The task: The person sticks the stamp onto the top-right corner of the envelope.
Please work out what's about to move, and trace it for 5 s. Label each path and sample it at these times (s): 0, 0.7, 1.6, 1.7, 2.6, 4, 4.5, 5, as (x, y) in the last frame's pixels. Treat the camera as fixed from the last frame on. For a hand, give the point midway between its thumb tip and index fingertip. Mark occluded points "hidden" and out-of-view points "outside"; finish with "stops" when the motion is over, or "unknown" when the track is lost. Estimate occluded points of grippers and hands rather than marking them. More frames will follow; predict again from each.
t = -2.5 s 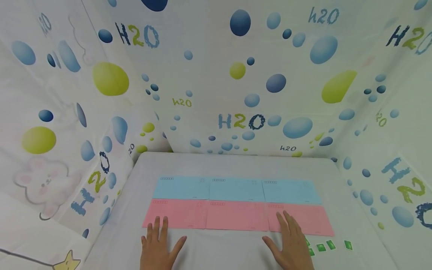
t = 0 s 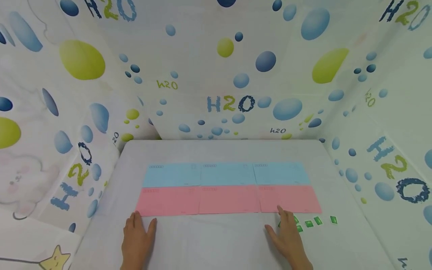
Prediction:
green postage stamp: (279, 224) (279, 224) (282, 225) (281, 226) (281, 225) (278, 219) (273, 213) (271, 210)
right hand: (267, 215) (278, 221) (279, 224) (279, 225) (277, 226) (276, 218) (271, 211) (269, 208)

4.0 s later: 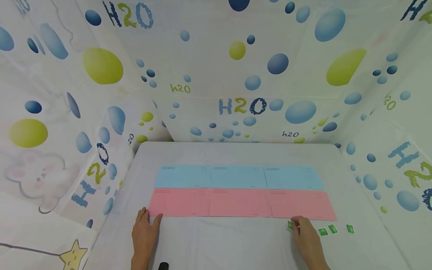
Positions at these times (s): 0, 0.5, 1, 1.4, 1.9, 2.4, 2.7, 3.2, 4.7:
green postage stamp: (290, 225) (285, 218) (283, 215) (279, 213) (273, 209) (268, 207) (264, 206) (255, 203) (235, 196)
right hand: (288, 224) (283, 216) (281, 213) (277, 211) (270, 208) (266, 207) (261, 206) (252, 203) (232, 196)

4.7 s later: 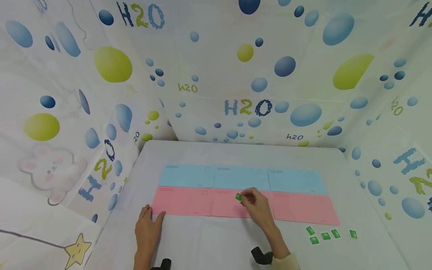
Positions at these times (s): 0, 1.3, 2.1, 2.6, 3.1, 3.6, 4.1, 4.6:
green postage stamp: (239, 197) (222, 191) (212, 188) (207, 188) (203, 190) (201, 190) stops
right hand: (236, 196) (220, 191) (209, 187) (205, 186) (200, 187) (198, 188) stops

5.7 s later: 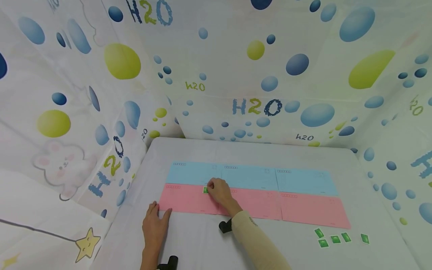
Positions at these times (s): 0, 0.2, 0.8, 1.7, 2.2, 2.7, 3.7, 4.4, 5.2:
right hand: (203, 187) (202, 187) (203, 185) (209, 184) (213, 186) (221, 185) (242, 191) (258, 196) (280, 202)

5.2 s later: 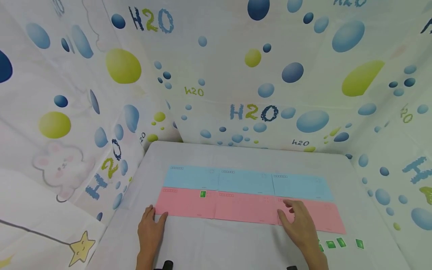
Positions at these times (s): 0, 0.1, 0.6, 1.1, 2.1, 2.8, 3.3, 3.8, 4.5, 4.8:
green postage stamp: hidden hidden hidden hidden hidden (314, 237) (314, 237) (313, 237) (311, 233) (309, 227)
left hand: (154, 210) (154, 210) (156, 209) (177, 206) (211, 210) (214, 213) stops
right hand: (276, 206) (278, 207) (289, 210) (296, 215) (307, 228) (309, 235) (308, 238) (309, 237) (308, 231) (307, 226)

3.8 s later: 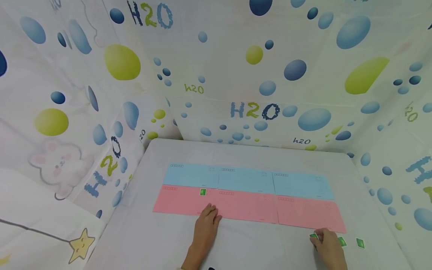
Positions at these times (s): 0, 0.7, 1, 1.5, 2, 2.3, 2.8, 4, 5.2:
green postage stamp: (314, 236) (312, 233) (310, 227) (306, 220) (300, 218) (297, 217) (290, 212) (274, 201) (262, 195)
right hand: (309, 237) (309, 231) (308, 225) (305, 219) (299, 217) (293, 215) (285, 209) (268, 196) (258, 192)

